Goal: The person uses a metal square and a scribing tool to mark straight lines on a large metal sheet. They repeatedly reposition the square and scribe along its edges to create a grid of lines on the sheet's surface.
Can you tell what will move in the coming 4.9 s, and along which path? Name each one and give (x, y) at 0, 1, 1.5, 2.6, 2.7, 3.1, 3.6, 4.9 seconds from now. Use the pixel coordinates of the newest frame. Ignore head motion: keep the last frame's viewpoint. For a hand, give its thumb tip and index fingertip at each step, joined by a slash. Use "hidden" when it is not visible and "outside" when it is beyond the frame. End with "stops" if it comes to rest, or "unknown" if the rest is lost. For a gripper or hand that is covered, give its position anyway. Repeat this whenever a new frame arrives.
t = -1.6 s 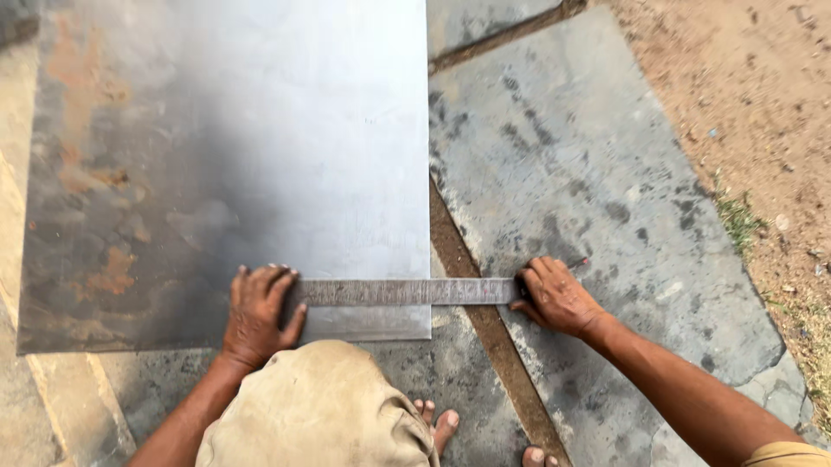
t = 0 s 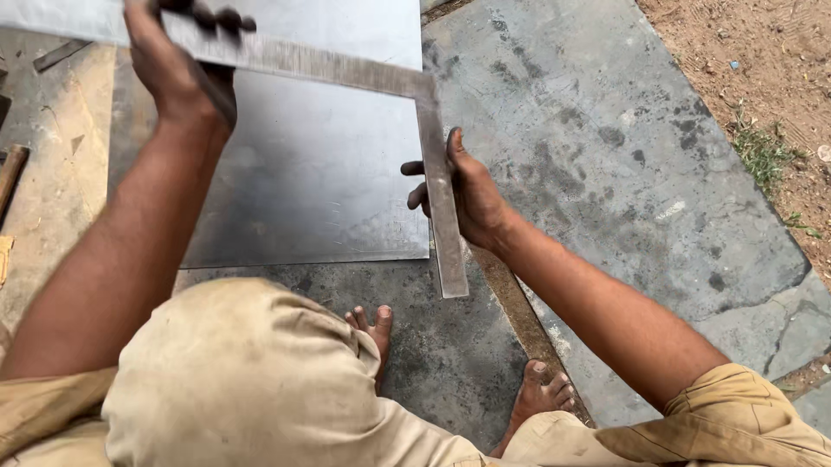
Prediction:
L-shaped steel square: (312, 64) (385, 231) (376, 236) (386, 269) stops
large metal sheet: (273, 130) (298, 165) (319, 164) stops
right hand: (454, 143)/(418, 176) (504, 294)/(531, 289) (516, 285)/(549, 269) (542, 320)/(571, 315) (541, 322)/(570, 317) (532, 322)/(561, 319) (530, 322)/(556, 320) (538, 315)/(564, 317)

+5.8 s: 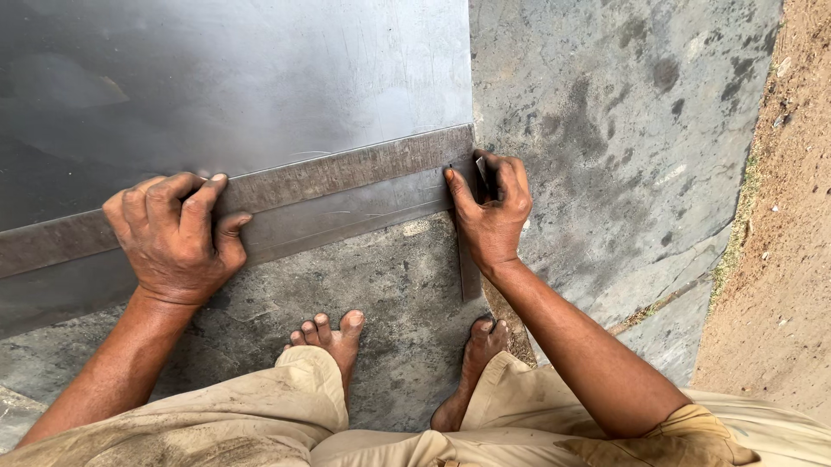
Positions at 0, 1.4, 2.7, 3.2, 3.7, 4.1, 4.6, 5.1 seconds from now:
L-shaped steel square: (273, 188) (293, 184) stops
thin red-tipped metal scriber: (483, 175) (509, 171) (496, 173) stops
left hand: (245, 210)/(216, 188) (281, 203)/(250, 172) (270, 210)/(238, 179) (285, 212)/(253, 180) (287, 212)/(255, 181) (283, 211)/(252, 179) (272, 209)/(242, 181) (276, 209)/(244, 180)
right hand: (448, 173)/(473, 157) (474, 168)/(497, 154) (466, 170)/(488, 159) (476, 170)/(501, 158) (476, 171)/(500, 158) (476, 170)/(498, 159) (470, 171)/(491, 162) (471, 170)/(493, 163)

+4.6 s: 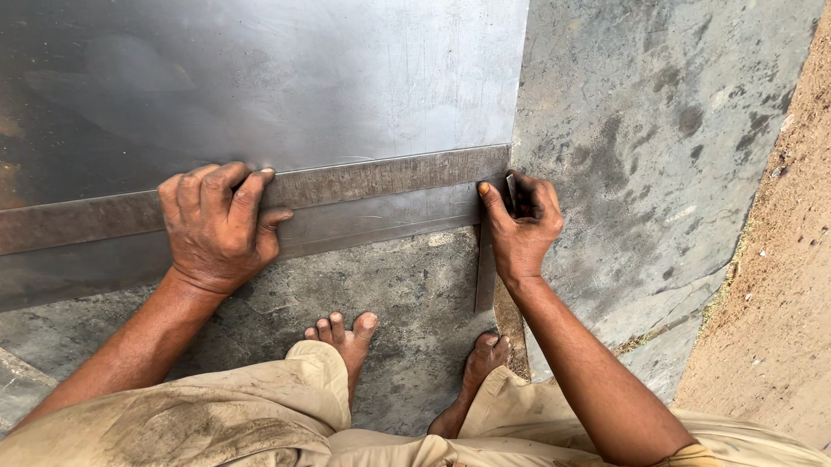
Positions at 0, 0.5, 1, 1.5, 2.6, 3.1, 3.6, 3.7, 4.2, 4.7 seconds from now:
L-shaped steel square: (314, 187) (318, 186) (313, 180) (295, 146) (331, 3) outside outside (309, 108) (392, 192) (396, 201)
thin red-tipped metal scriber: (512, 191) (516, 190) (519, 187) (509, 152) outside hidden hidden hidden (644, 146) (664, 172)
left hand: (290, 203)/(264, 172) (294, 203)/(267, 171) (298, 198)/(271, 164) (292, 164)/(264, 130) (297, 32)/outside outside (191, 99)/outside (181, 120)/(140, 37) (315, 233)/(285, 183) (312, 232)/(289, 197)
right hand: (486, 186)/(506, 181) (487, 186)/(508, 182) (489, 180)/(511, 175) (481, 149)/(503, 145) outside unknown

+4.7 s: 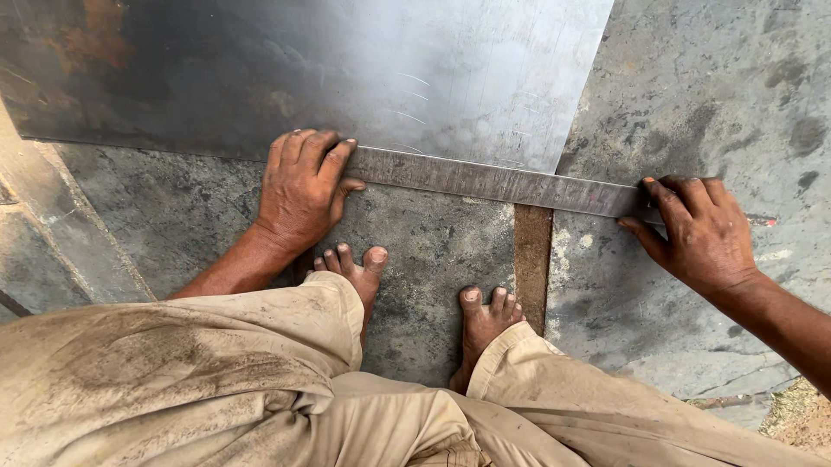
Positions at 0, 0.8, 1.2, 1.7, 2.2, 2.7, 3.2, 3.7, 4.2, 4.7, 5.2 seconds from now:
left hand: (360, 182)/(348, 141) (352, 186)/(336, 143) (353, 185)/(337, 142) (361, 187)/(347, 149) (364, 187)/(350, 149) (356, 188)/(340, 150) (354, 188)/(339, 148) (358, 182)/(347, 144) (360, 179)/(347, 142) (356, 178)/(343, 140) (415, 217)/(419, 176)
right hand: (630, 223)/(652, 180) (629, 222)/(644, 185) (630, 217)/(645, 183) (636, 221)/(651, 187) (641, 221)/(656, 188) (634, 223)/(648, 188) (630, 218)/(647, 185) (635, 213)/(651, 181) (636, 213)/(651, 180) (630, 212)/(645, 177) (613, 200)/(588, 168)

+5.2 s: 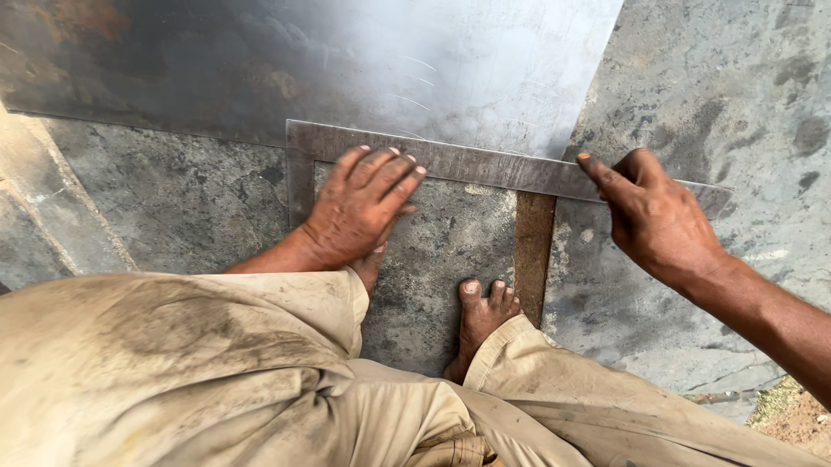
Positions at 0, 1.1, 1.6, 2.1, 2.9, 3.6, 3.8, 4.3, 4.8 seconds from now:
L-shaped steel square: (452, 162) (443, 157) (438, 145) (441, 100) (438, 158) (442, 152) (440, 152) (435, 151) (433, 151)
thin red-tipped metal scriber: hidden hidden (692, 162) (730, 150) (619, 211) (629, 195) (626, 193) (619, 184) (614, 181)
left hand: (413, 207)/(418, 166) (412, 194)/(414, 168) (366, 153)/(366, 99) (349, 94)/(355, 41) (342, 154)/(344, 115) (348, 149)/(349, 112) (344, 149)/(346, 113) (334, 150)/(339, 114) (330, 148)/(337, 116)
right hand: (612, 196)/(588, 163) (595, 169)/(593, 157) (588, 208)/(603, 164) (606, 156)/(625, 108) (598, 217)/(608, 169) (609, 209)/(625, 164) (604, 203)/(619, 162) (602, 196)/(617, 162) (603, 190)/(617, 165)

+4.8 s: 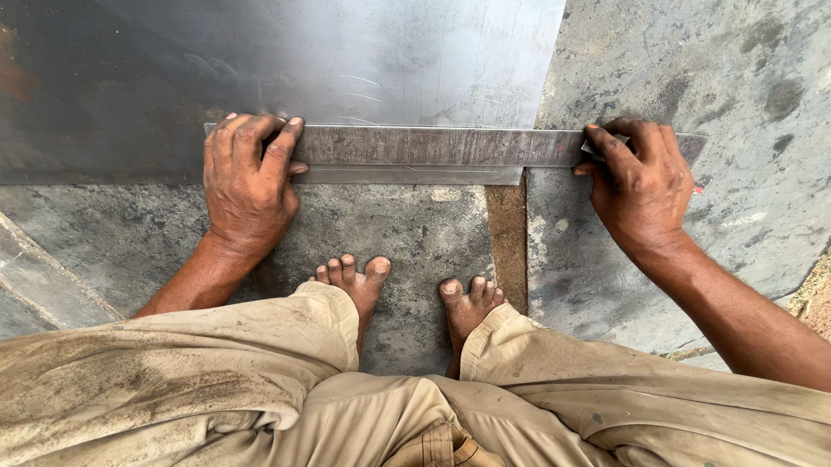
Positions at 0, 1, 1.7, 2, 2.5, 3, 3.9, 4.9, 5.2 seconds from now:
L-shaped steel square: (403, 145) (415, 151) (404, 151) (403, 151) (407, 147) (404, 139) (378, 132) (381, 132) (423, 135)
left hand: (296, 156)/(296, 123) (311, 162)/(308, 127) (305, 162)/(301, 129) (299, 162)/(297, 128) (304, 158)/(302, 124) (327, 170)/(321, 129) (404, 182)/(405, 148) (400, 178)/(408, 147) (405, 173)/(414, 146)
right hand: (582, 161)/(593, 134) (586, 163)/(600, 138) (585, 164)/(594, 134) (580, 163)/(589, 131) (581, 160)/(590, 128) (584, 166)/(594, 124) (407, 134)/(400, 116) (420, 131)/(410, 113) (521, 131)/(495, 113)

